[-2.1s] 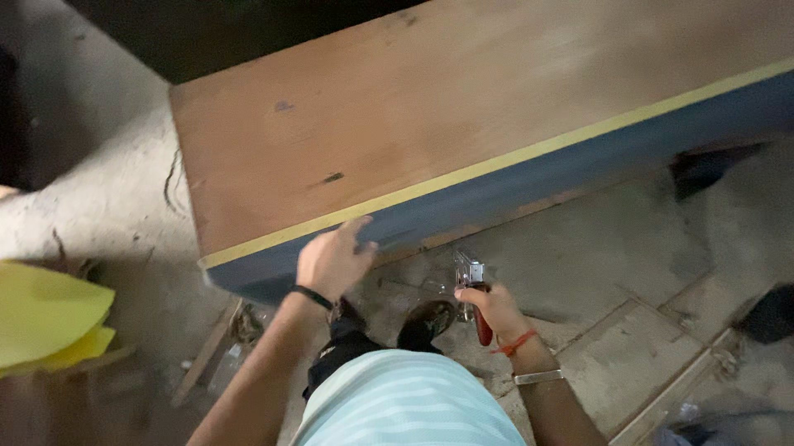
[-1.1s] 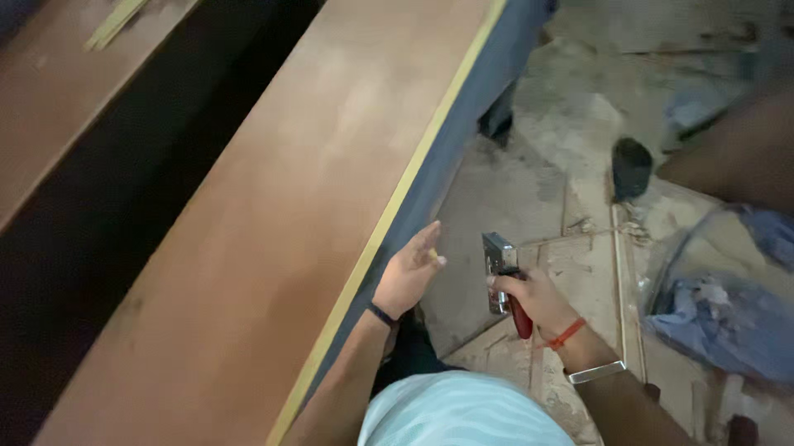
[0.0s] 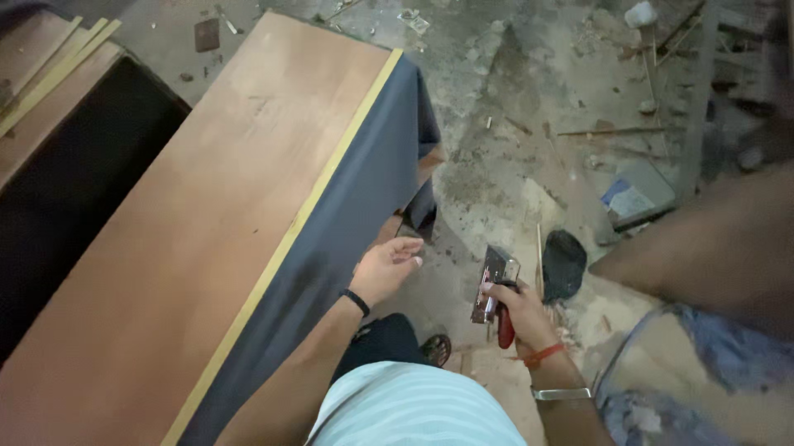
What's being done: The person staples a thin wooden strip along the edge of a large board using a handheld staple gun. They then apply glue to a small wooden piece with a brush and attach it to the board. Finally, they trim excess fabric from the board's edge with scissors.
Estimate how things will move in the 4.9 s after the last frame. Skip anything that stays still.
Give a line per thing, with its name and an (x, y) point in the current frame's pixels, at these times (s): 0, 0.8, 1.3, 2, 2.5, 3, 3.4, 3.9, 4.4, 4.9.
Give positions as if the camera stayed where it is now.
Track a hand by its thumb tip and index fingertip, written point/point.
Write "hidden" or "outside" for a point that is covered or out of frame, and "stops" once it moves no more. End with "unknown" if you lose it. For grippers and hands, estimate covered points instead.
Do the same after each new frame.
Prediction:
metal staple gun with red handle: (496, 287) (525, 101) (508, 51) (486, 44) (485, 41) (495, 37) (501, 31) (514, 28) (509, 23) (475, 30)
left hand: (416, 261)/(417, 243) (445, 135)/(439, 113) (391, 172)/(390, 179) (403, 125)/(378, 161) (374, 157)/(372, 169) (388, 154)/(383, 166) (417, 155)/(415, 163) (418, 136)/(416, 142) (415, 135)/(410, 142) (416, 106)/(400, 114)
right hand: (488, 287)/(486, 283) (517, 98)/(513, 103) (504, 51)/(498, 59) (479, 45)/(475, 55) (480, 42)/(475, 51) (491, 38)/(486, 47) (497, 33)/(493, 44) (505, 25)/(499, 35) (501, 19)/(495, 30) (471, 28)/(470, 39)

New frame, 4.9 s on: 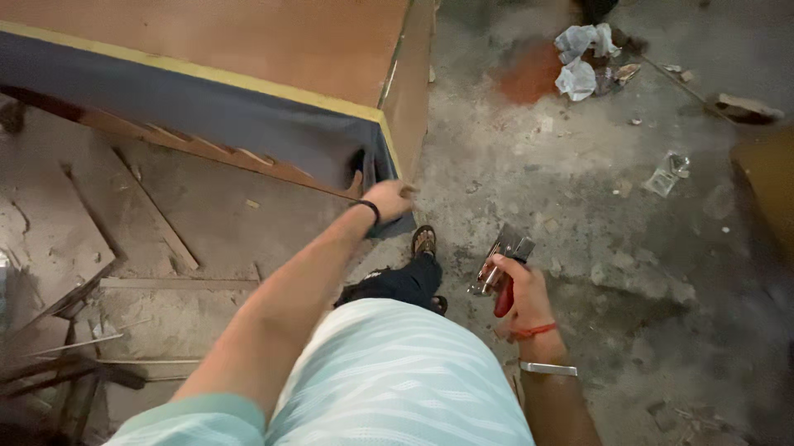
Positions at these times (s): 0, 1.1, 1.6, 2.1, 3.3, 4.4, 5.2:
metal staple gun with red handle: (501, 263) (533, 99) (470, 40) outside outside hidden hidden
left hand: (416, 204)/(414, 188) (415, 128)/(412, 120) (438, 42)/(446, 61) outside outside (328, 120)/(312, 118) (119, 258)/(113, 255)
right hand: (499, 256)/(490, 258) (537, 106)/(515, 101) (488, 23)/(455, 36) outside outside (302, 60)/(291, 61) (103, 129)/(95, 130)

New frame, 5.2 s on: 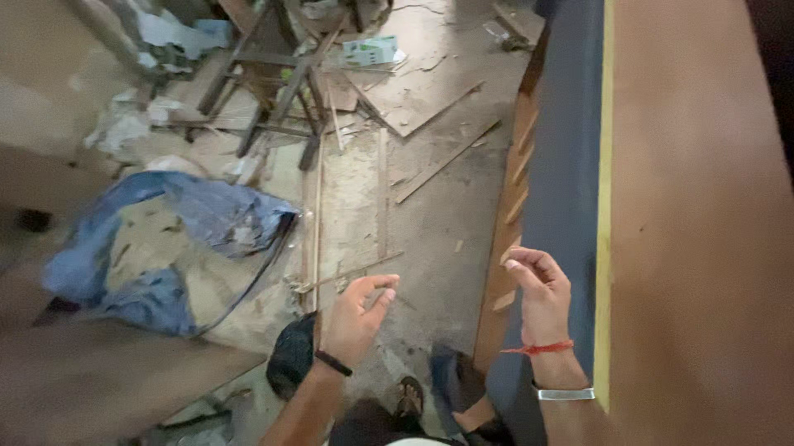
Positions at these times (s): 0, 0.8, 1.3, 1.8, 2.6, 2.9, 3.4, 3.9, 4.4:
left hand: (389, 294)/(392, 280) (452, 72)/(457, 71) outside outside outside outside outside outside outside
right hand: (513, 262)/(512, 254) (537, 83)/(537, 80) outside outside outside outside outside outside outside

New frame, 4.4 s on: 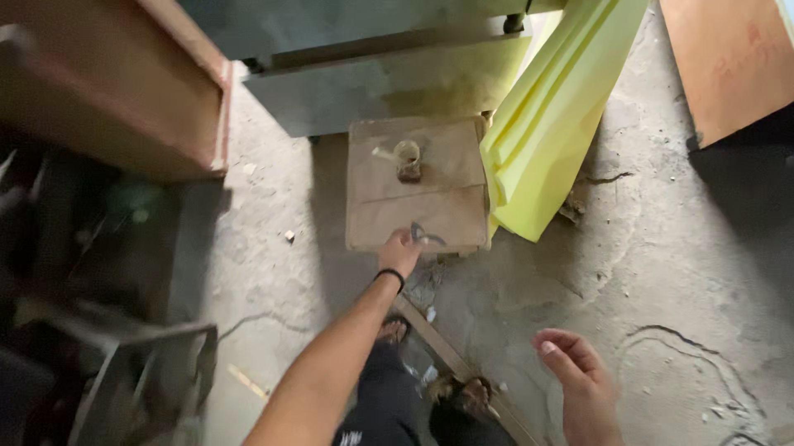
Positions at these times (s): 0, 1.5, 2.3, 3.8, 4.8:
clear plastic glue jar: (407, 161) outside hidden hidden hidden
left hand: (425, 239)/(407, 228) outside unknown
right hand: (548, 344)/(541, 337) outside unknown

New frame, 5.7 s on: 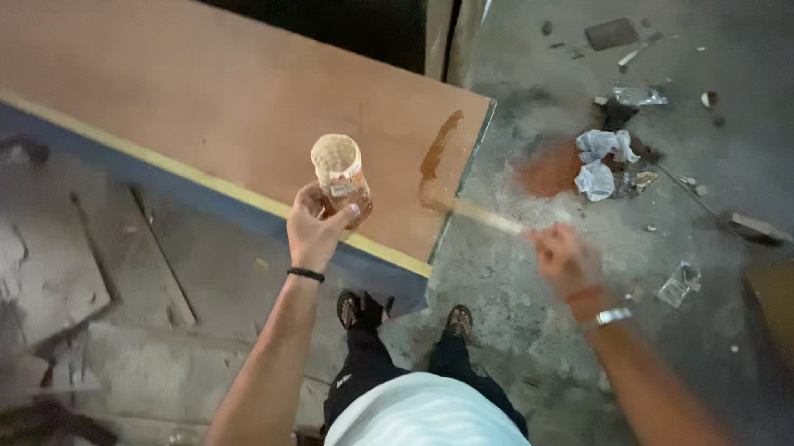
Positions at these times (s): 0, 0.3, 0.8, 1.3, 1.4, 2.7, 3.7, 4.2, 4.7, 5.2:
clear plastic glue jar: (341, 180) (354, 195) (372, 194) (373, 184) (368, 179) (236, 101) (212, 102) stops
wooden glue stick: (484, 217) (484, 225) (513, 139) (499, 163) (473, 219) (331, 136) (322, 154) (285, 167) (299, 183) (299, 183)
left hand: (352, 206)/(325, 185) (363, 219)/(335, 198) (377, 219)/(349, 199) (382, 209)/(352, 191) (375, 208)/(348, 189) (273, 129)/(241, 114) (257, 197)/(268, 193) (226, 206)/(242, 204) (80, 206)/(153, 171) outside/(108, 151)
right hand: (530, 238)/(526, 235) (530, 235)/(523, 234) (549, 167)/(543, 167) (540, 192)/(533, 192) (524, 220)/(518, 220) (366, 198)/(369, 184) (361, 199)/(362, 189) (336, 194)/(337, 178) (183, 196)/(180, 187) (86, 179)/(86, 191)

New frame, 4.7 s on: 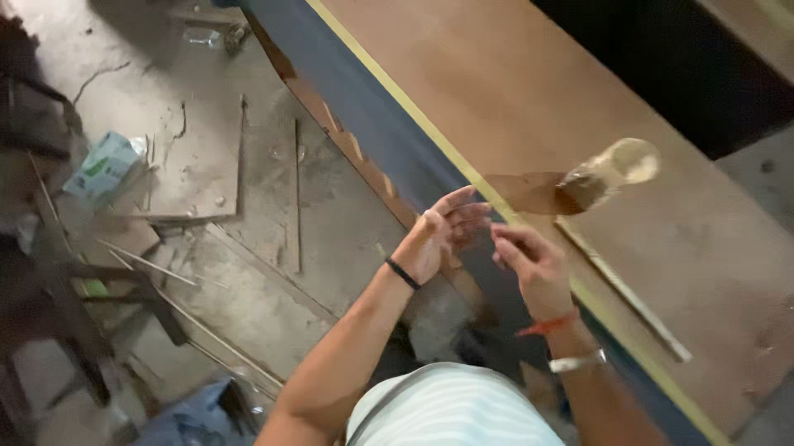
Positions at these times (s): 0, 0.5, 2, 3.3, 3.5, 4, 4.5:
left hand: (426, 219)/(465, 195) (381, 172)/(456, 166) outside/(400, 13) outside outside outside outside
right hand: (500, 244)/(493, 229) (414, 178)/(401, 186) outside/(351, 13) outside outside outside outside

